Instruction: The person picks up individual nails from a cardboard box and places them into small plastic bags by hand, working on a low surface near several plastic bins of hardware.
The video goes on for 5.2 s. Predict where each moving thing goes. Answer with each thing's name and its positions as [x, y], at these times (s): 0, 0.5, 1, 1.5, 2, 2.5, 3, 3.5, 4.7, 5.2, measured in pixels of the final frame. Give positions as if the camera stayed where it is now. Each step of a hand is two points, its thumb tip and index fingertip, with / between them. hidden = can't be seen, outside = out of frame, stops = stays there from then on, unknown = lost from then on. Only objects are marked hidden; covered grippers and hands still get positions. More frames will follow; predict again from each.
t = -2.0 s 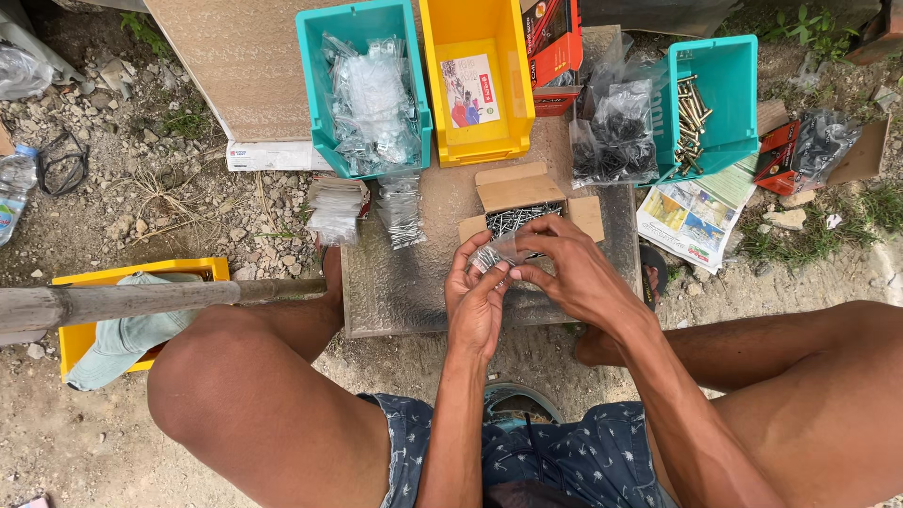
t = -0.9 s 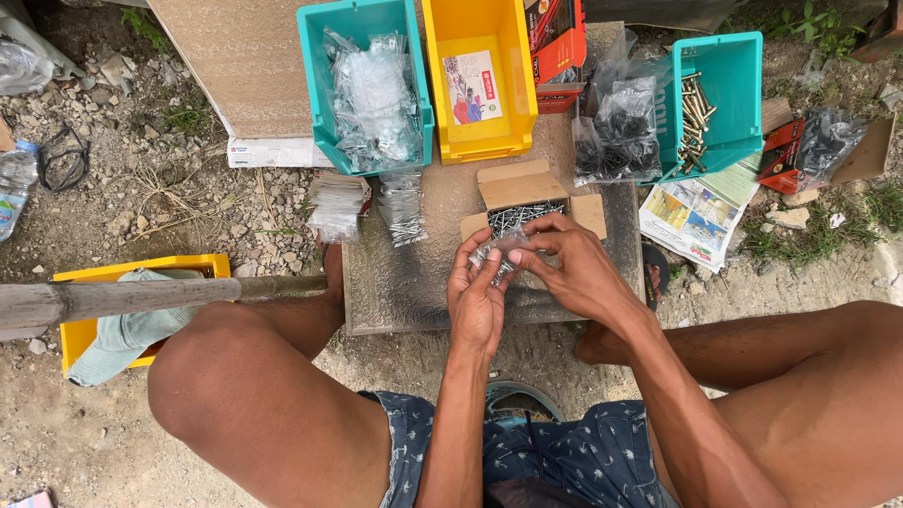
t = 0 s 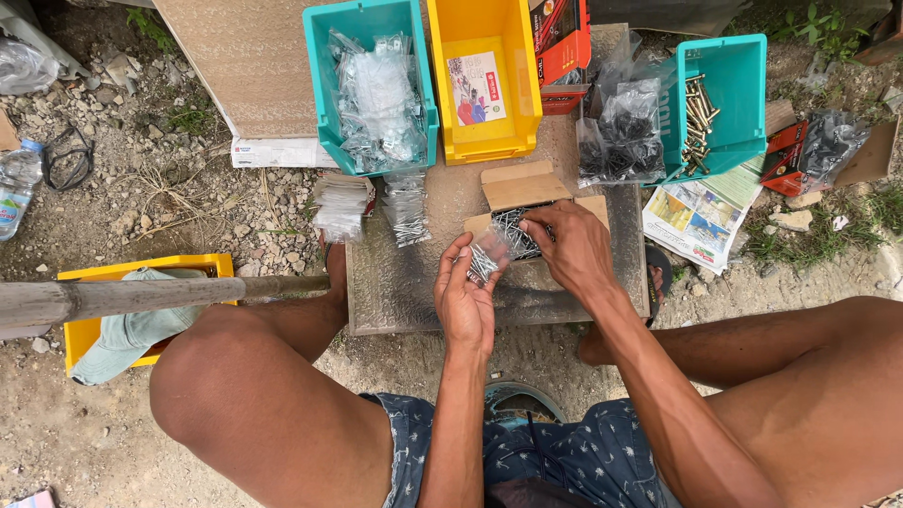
small clear plastic bag of nails: [485, 258] [488, 259] [490, 259] [486, 259] [488, 262] [482, 266] [445, 261] [412, 254] [404, 234] [404, 234]
left hand: [466, 251]/[467, 237] [469, 252]/[470, 236] [472, 252]/[472, 236] [490, 253]/[474, 236] [507, 266]/[486, 245] [492, 271]/[481, 268] [442, 259]/[437, 251] [414, 263]/[409, 256] [436, 257]/[420, 245] [490, 247]/[490, 236]
right hand: [527, 224]/[525, 220] [524, 229]/[531, 218] [529, 221]/[530, 238] [507, 258]/[521, 228] [514, 251]/[513, 239] [497, 252]/[491, 250] [460, 244]/[459, 234] [482, 249]/[479, 238] [535, 250]/[534, 241] [536, 251]/[534, 245]

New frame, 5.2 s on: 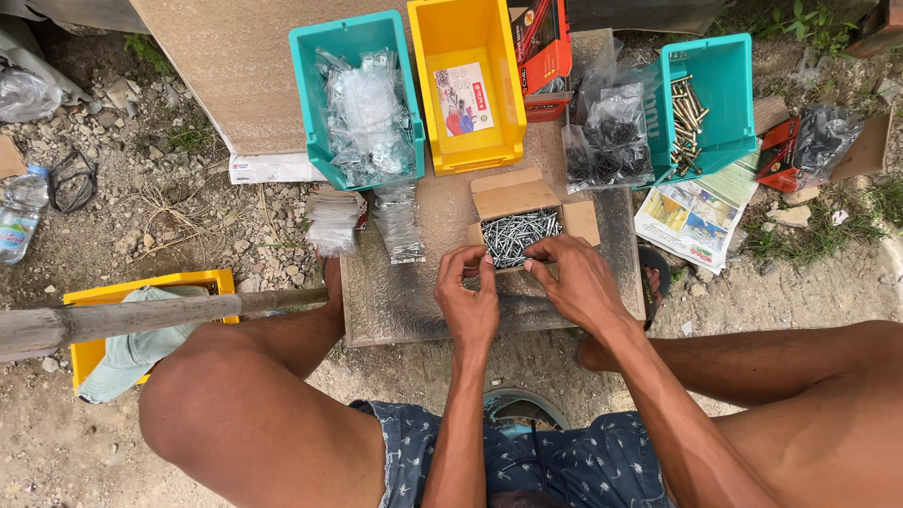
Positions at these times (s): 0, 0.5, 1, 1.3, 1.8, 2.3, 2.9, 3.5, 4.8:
small clear plastic nail bag: hidden hidden hidden [381, 121] [469, 219] [519, 245] [517, 240] [509, 232] [520, 234]
left hand: [486, 260]/[486, 249] [397, 148]/[399, 129] [396, 128]/[401, 127] [384, 118]/[384, 120] [448, 246]/[443, 243] [510, 283]/[480, 260] [508, 237]/[507, 231] [494, 231]/[492, 225] [505, 239]/[503, 234]
right hand: [530, 264]/[530, 258] [534, 260]/[531, 257] [536, 263]/[534, 260] [535, 263]/[534, 262] [531, 234]/[512, 249] [521, 251]/[536, 226] [519, 231]/[534, 194] [511, 250]/[510, 248] [530, 230]/[538, 212]

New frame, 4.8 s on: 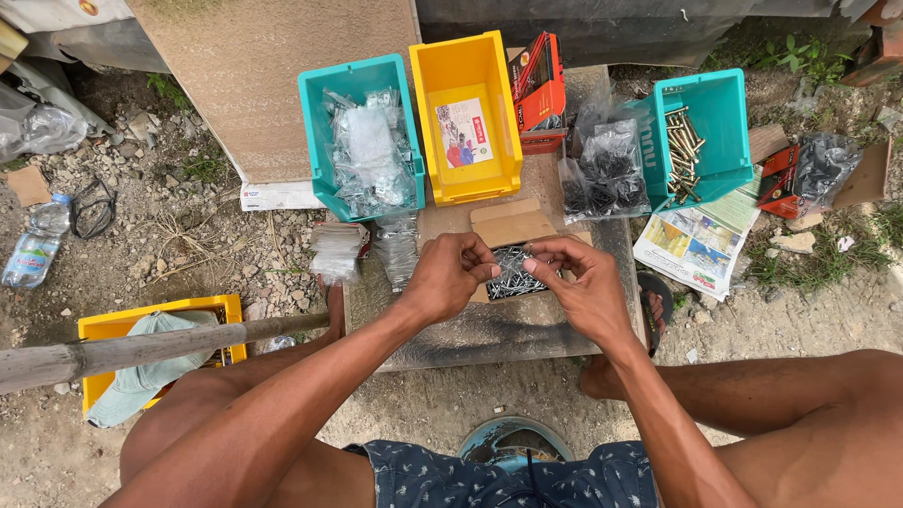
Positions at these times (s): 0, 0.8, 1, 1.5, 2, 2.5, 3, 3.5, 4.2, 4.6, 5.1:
small clear plastic nail bag: [511, 268] [510, 270] [515, 264] [516, 259] [491, 247] [470, 238] [483, 262] [500, 270] [509, 278] [506, 276] [501, 279]
left hand: [496, 272]/[494, 267] [501, 261]/[497, 256] [508, 264]/[501, 258] [503, 273]/[501, 260] [492, 243]/[495, 244] [479, 225]/[481, 219] [491, 253]/[493, 246] [486, 268]/[492, 263] [499, 269]/[502, 269] stops
right hand: [520, 266]/[527, 247] [524, 272]/[527, 245] [531, 265]/[534, 241] [525, 263]/[519, 252] [507, 289]/[505, 279] [497, 290]/[495, 284] [530, 260]/[532, 252] [556, 239]/[561, 231] [535, 249]/[537, 240] [532, 250]/[523, 239] [523, 268]/[528, 237]

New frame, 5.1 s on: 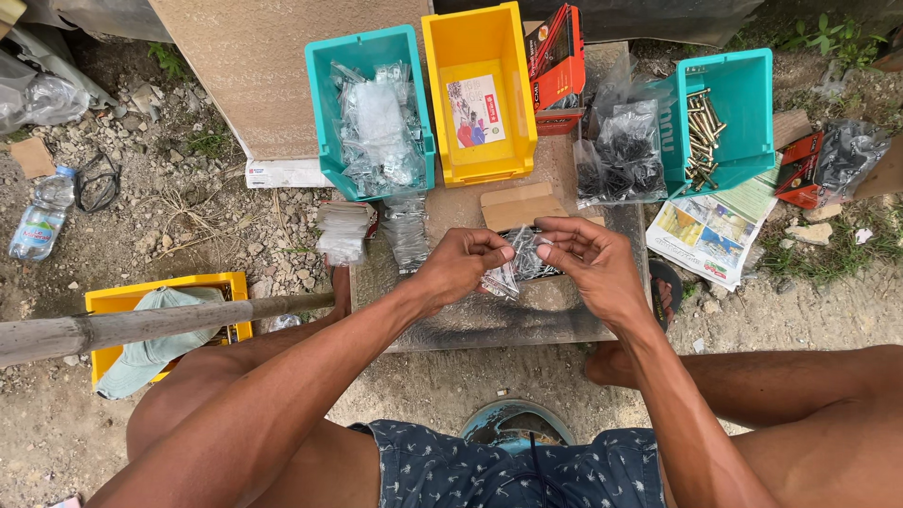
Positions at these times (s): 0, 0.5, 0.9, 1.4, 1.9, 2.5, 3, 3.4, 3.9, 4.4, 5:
small clear plastic nail bag: [512, 262] [526, 252] [535, 251] [539, 251] [529, 256] [529, 261] [525, 266] [496, 296] [520, 263] [526, 250] [531, 256]
bunch of filled nail packets: [408, 240] [408, 240] [408, 240] [408, 240] [409, 246] [430, 257] [479, 133] [433, 106] [460, 95] stops
left hand: [513, 251]/[516, 251] [517, 263]/[515, 253] [479, 257]/[480, 257] [406, 258]/[401, 243] [389, 246]/[396, 244] [419, 249]/[419, 250] [433, 122]/[451, 112] [411, 69]/[419, 77] [465, 158]/[467, 152] [507, 255]/[499, 240] [518, 256]/[513, 246]
right hand: [535, 252]/[541, 220] [529, 258]/[534, 225] [535, 252]/[547, 232] [538, 252]/[551, 236] [531, 259]/[541, 241] [533, 262]/[540, 243] [522, 267]/[528, 257] [494, 297]/[498, 286] [523, 267]/[530, 251] [547, 241]/[557, 232] [537, 250]/[541, 233]

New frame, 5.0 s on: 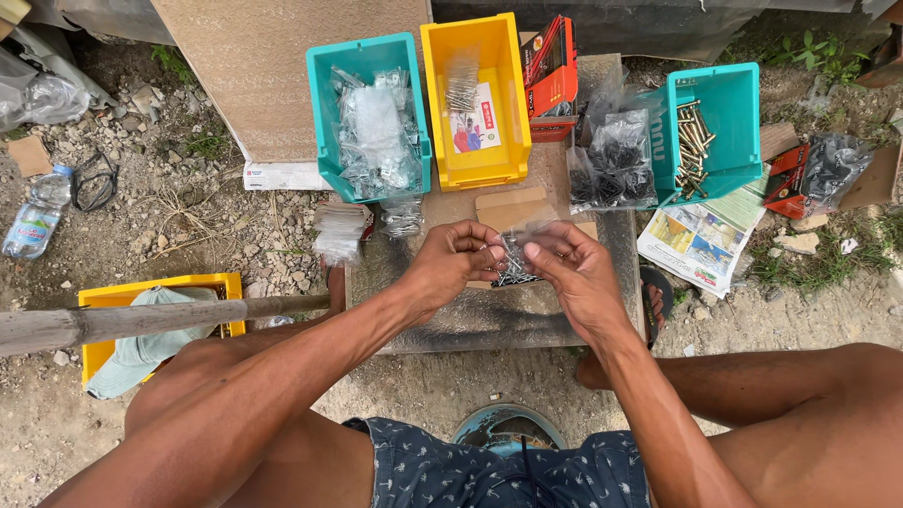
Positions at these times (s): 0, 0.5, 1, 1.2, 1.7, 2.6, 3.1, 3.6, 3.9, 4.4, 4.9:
small clear plastic nail bag: [519, 251] [530, 242] [517, 236] [507, 236] [494, 254] [502, 258] [507, 260] [508, 261] [510, 261] [515, 261] [502, 263]
right hand: [525, 245]/[530, 229] [533, 234]/[527, 230] [554, 219]/[538, 226] [507, 276]/[512, 277] [516, 276]/[525, 280] [546, 230]/[546, 221] [566, 219]/[566, 210] [564, 218]/[565, 210] [556, 221]/[557, 212] [538, 234]/[532, 225] [524, 258]/[529, 217]

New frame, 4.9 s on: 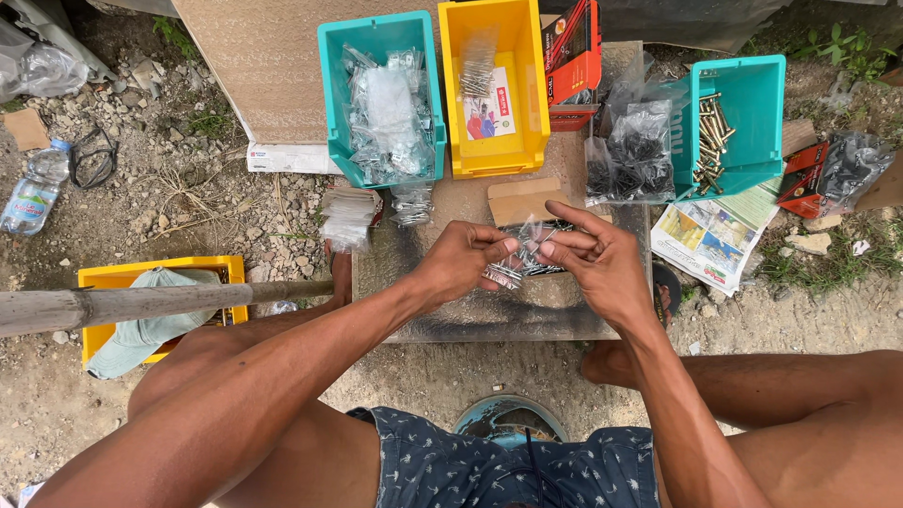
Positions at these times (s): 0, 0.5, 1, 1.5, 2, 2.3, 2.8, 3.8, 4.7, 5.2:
small clear plastic nail bag: [518, 255] [518, 254] [522, 255] [508, 233] [506, 231] [505, 237] [518, 247] [519, 247] [517, 241] [512, 241]
left hand: [521, 244]/[523, 244] [523, 265]/[520, 253] [528, 280]/[525, 256] [511, 220]/[515, 229] [507, 219]/[513, 223] [509, 225]/[513, 225] [521, 242]/[524, 238] [528, 237]/[531, 239] [511, 227]/[520, 231] [508, 228]/[516, 230]
right hand: [541, 251]/[547, 208] [536, 247]/[542, 226] [540, 239]/[535, 228] [529, 263]/[525, 255] [521, 265]/[516, 255] [554, 235]/[558, 217] [585, 215]/[602, 189] [554, 242]/[565, 192] [540, 254]/[536, 245] [525, 273]/[533, 272]

